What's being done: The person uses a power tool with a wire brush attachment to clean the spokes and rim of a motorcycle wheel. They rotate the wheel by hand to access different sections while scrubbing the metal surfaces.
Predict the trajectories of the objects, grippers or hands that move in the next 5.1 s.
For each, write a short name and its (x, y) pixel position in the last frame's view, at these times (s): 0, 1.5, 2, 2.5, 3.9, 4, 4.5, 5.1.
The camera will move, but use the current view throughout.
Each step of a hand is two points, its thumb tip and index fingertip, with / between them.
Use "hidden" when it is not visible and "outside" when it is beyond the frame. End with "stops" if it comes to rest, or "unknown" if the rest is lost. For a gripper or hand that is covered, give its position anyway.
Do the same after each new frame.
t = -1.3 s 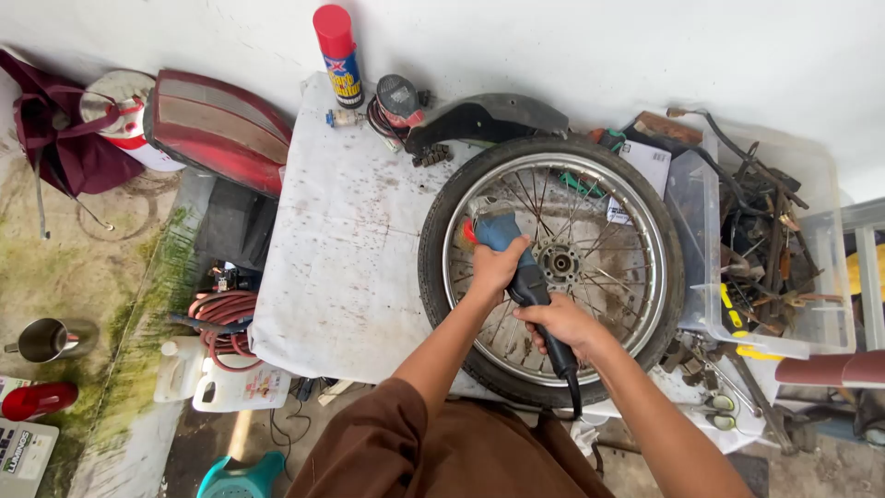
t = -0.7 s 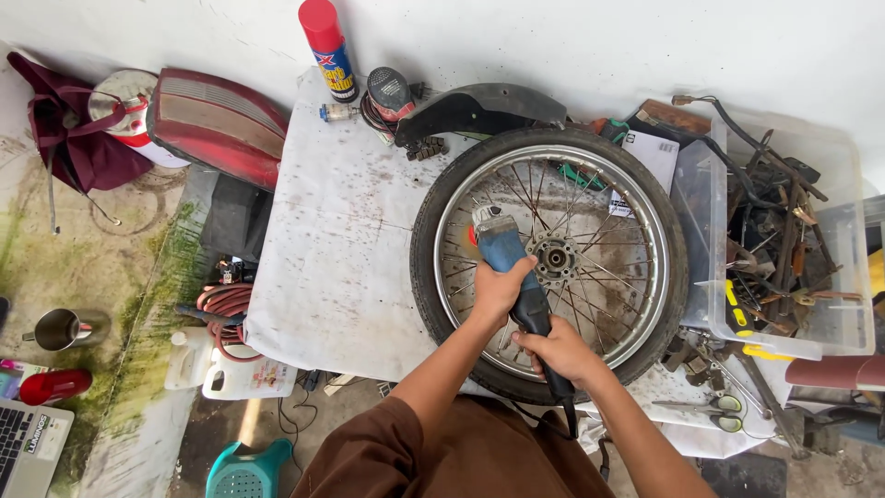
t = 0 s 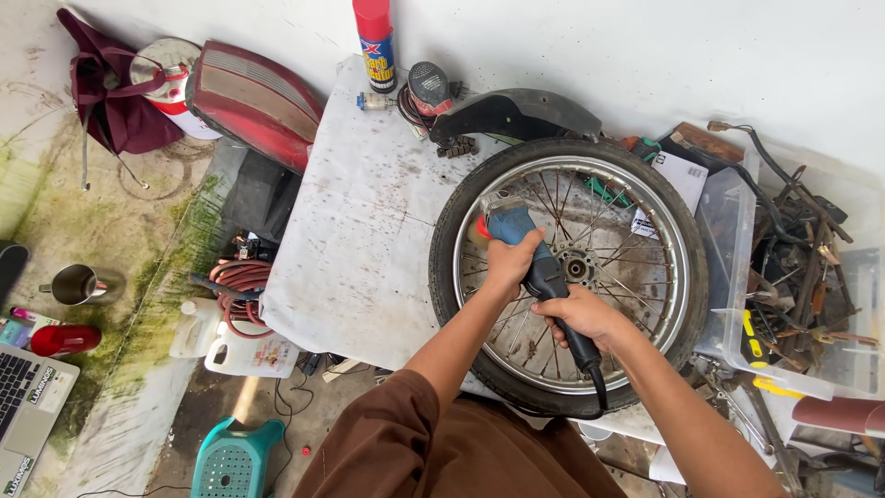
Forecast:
blue and black angle grinder with wire brush: (539, 273) (545, 278) (542, 275) (557, 297) (511, 317) (511, 314) (504, 309) (507, 303)
left hand: (551, 228)/(528, 243) (555, 239)/(535, 252) (551, 232)/(527, 242) (593, 260)/(537, 257) (542, 296)/(505, 280) (541, 292)/(503, 278) (534, 282)/(500, 274) (535, 276)/(504, 271)
right hand: (531, 307)/(544, 318) (534, 317)/(539, 322) (531, 308)/(537, 314) (541, 348)/(549, 350) (486, 360)/(494, 368) (486, 358)/(493, 365) (484, 349)/(490, 352) (488, 344)/(496, 348)

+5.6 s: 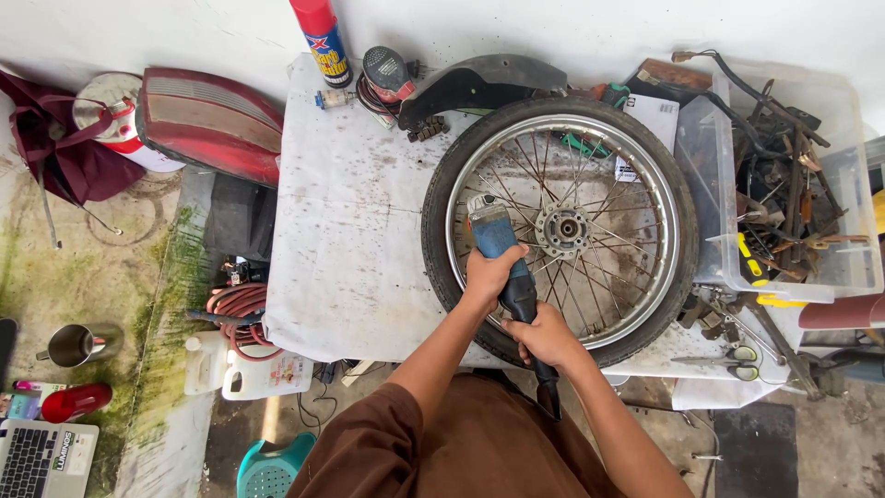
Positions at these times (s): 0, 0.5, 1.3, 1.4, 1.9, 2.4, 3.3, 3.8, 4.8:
blue and black angle grinder with wire brush: (513, 277) (513, 274) (520, 275) (519, 273) (520, 274) (520, 276) (519, 272) (518, 270) (553, 305)
left hand: (536, 240)/(504, 245) (529, 241)/(502, 248) (539, 241)/(510, 247) (539, 241)/(511, 247) (537, 238)/(509, 247) (538, 241)/(510, 250) (537, 237)/(509, 246) (536, 236)/(508, 245) (577, 290)/(548, 276)
right hand: (507, 323)/(513, 324) (508, 324)/(515, 324) (513, 323)/(517, 324) (515, 323)/(519, 321) (515, 321)/(518, 320) (516, 325)/(519, 323) (513, 319)/(517, 318) (514, 318)/(516, 317) (535, 367)/(548, 369)

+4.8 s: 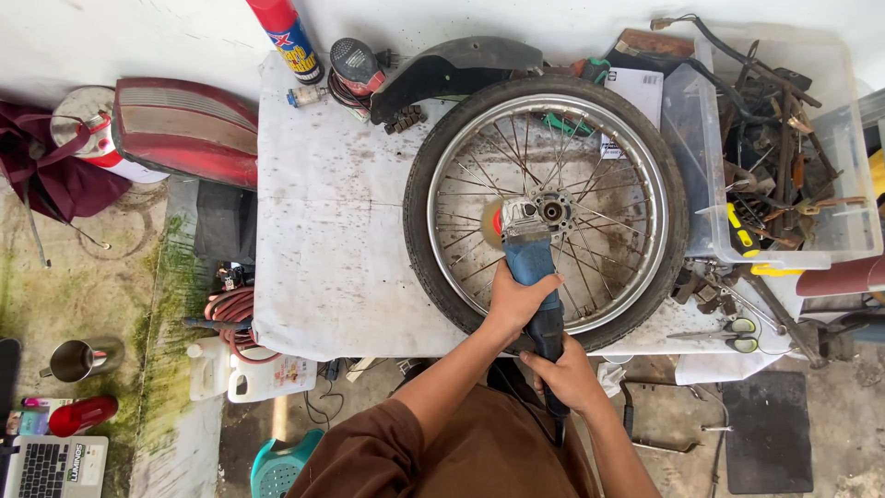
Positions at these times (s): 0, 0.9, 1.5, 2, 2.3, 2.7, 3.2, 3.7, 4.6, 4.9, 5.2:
blue and black angle grinder with wire brush: (538, 292) (525, 266) (521, 247) (534, 260) (531, 266) (524, 290) (507, 303) (494, 297) (498, 311) (508, 307) (498, 294)
left hand: (559, 275)/(531, 263) (526, 227)/(496, 240) (517, 206)/(501, 226) (541, 224)/(515, 239) (548, 230)/(506, 238) (544, 257)/(503, 259) (525, 279)/(491, 269) (514, 279)/(486, 267) (516, 294)/(490, 281) (527, 292)/(498, 276) (515, 270)/(487, 260)
right hand: (524, 355)/(537, 356) (541, 313)/(545, 307) (542, 294)/(548, 291) (553, 312)/(558, 308) (549, 320)/(555, 316) (539, 343)/(547, 340) (516, 356)/(524, 350) (496, 354)/(505, 351) (497, 367)/(507, 364) (503, 365)/(514, 363) (497, 346)/(507, 344)

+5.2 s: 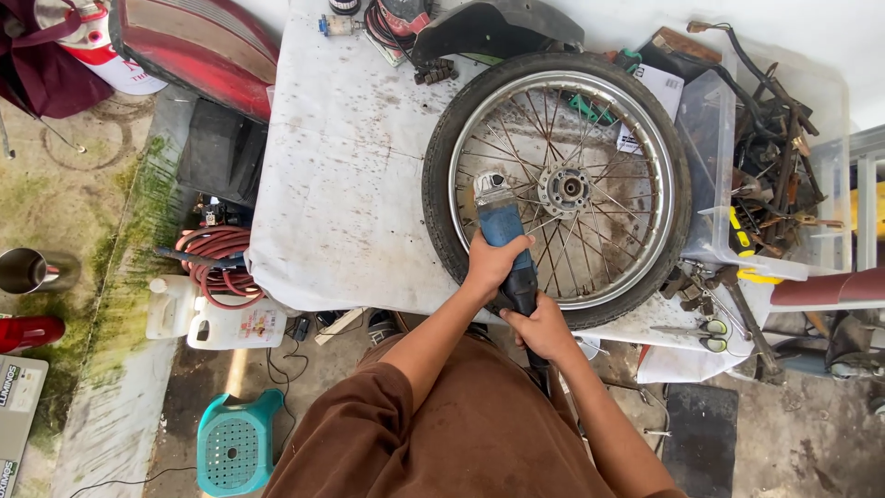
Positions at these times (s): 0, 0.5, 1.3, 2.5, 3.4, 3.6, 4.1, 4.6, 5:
blue and black angle grinder with wire brush: (514, 260) (512, 258) (521, 264) (560, 290) (549, 269) (561, 280) (551, 282) (551, 275) (550, 272)
left hand: (542, 234)/(506, 227) (537, 231)/(502, 227) (551, 237)/(505, 235) (586, 260)/(528, 268) (564, 238)/(516, 249) (579, 248)/(527, 261) (569, 251)/(517, 264) (574, 247)/(516, 257) (565, 242)/(513, 252)
right hand: (505, 311)/(513, 311) (507, 310)/(514, 310) (516, 319)/(526, 319) (583, 342)/(582, 336) (576, 319)/(576, 312) (589, 329)/(587, 323) (579, 331)/(579, 326) (573, 325)/(576, 320) (577, 322)/(578, 317)

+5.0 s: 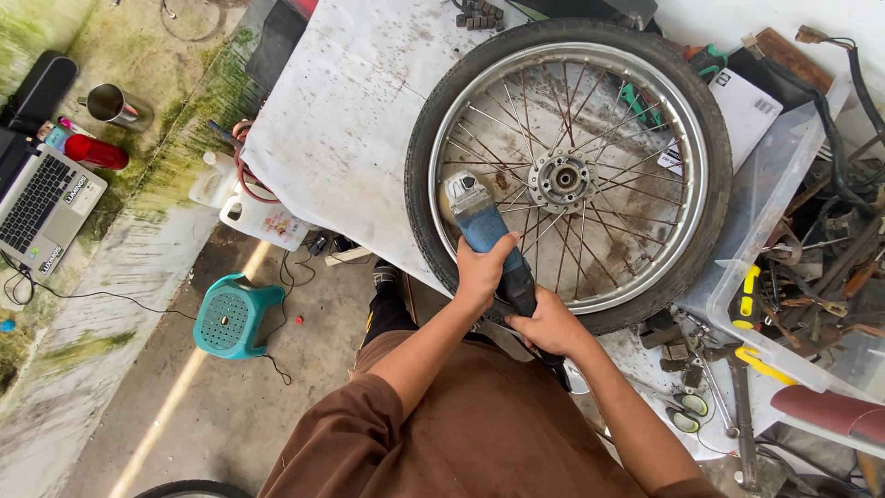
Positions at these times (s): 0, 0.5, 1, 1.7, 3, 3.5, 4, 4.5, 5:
blue and black angle grinder with wire brush: (503, 257) (508, 266) (505, 247) (504, 240) (523, 290) (545, 280) (500, 288) (470, 290) (483, 284)
left hand: (522, 229)/(483, 228) (525, 235)/(488, 237) (529, 211)/(492, 218) (532, 203)/(491, 210) (547, 259)/(492, 260) (575, 268)/(531, 244) (521, 276)/(494, 251) (496, 275)/(474, 256) (504, 259)/(475, 248)
right hand: (510, 320)/(514, 315) (517, 325)/(522, 318) (520, 309)/(521, 302) (516, 303)/(517, 295) (535, 355)/(540, 345) (525, 349)/(533, 338) (476, 348)/(485, 349) (441, 343)/(449, 348) (471, 340)/(482, 339)

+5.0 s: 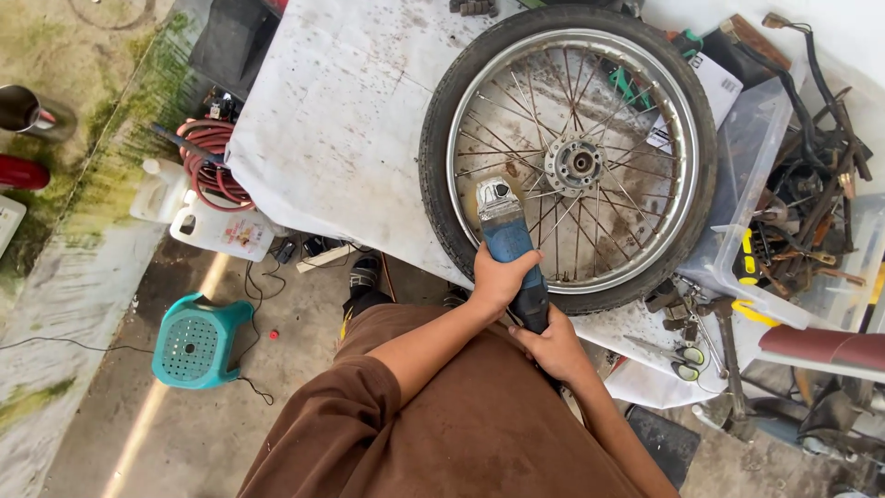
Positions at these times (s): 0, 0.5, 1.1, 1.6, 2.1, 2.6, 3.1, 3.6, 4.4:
blue and black angle grinder with wire brush: (520, 273) (522, 267) (528, 269) (542, 243) (548, 238) (554, 238) (564, 218) (538, 261) (532, 275)
left hand: (550, 246)/(499, 237) (554, 243)/(509, 234) (556, 243)/(514, 236) (562, 209)/(533, 219) (564, 206)/(531, 215) (567, 198)/(540, 216) (573, 181)/(544, 192) (571, 231)/(525, 230) (572, 254)/(504, 244)
right hand: (513, 329)/(524, 326) (518, 325)/(528, 321) (523, 325)/(534, 324) (544, 302)/(562, 311) (557, 303)/(574, 302) (562, 296)/(579, 299) (574, 284)/(591, 288) (540, 317)/(549, 315) (532, 330)/(538, 321)

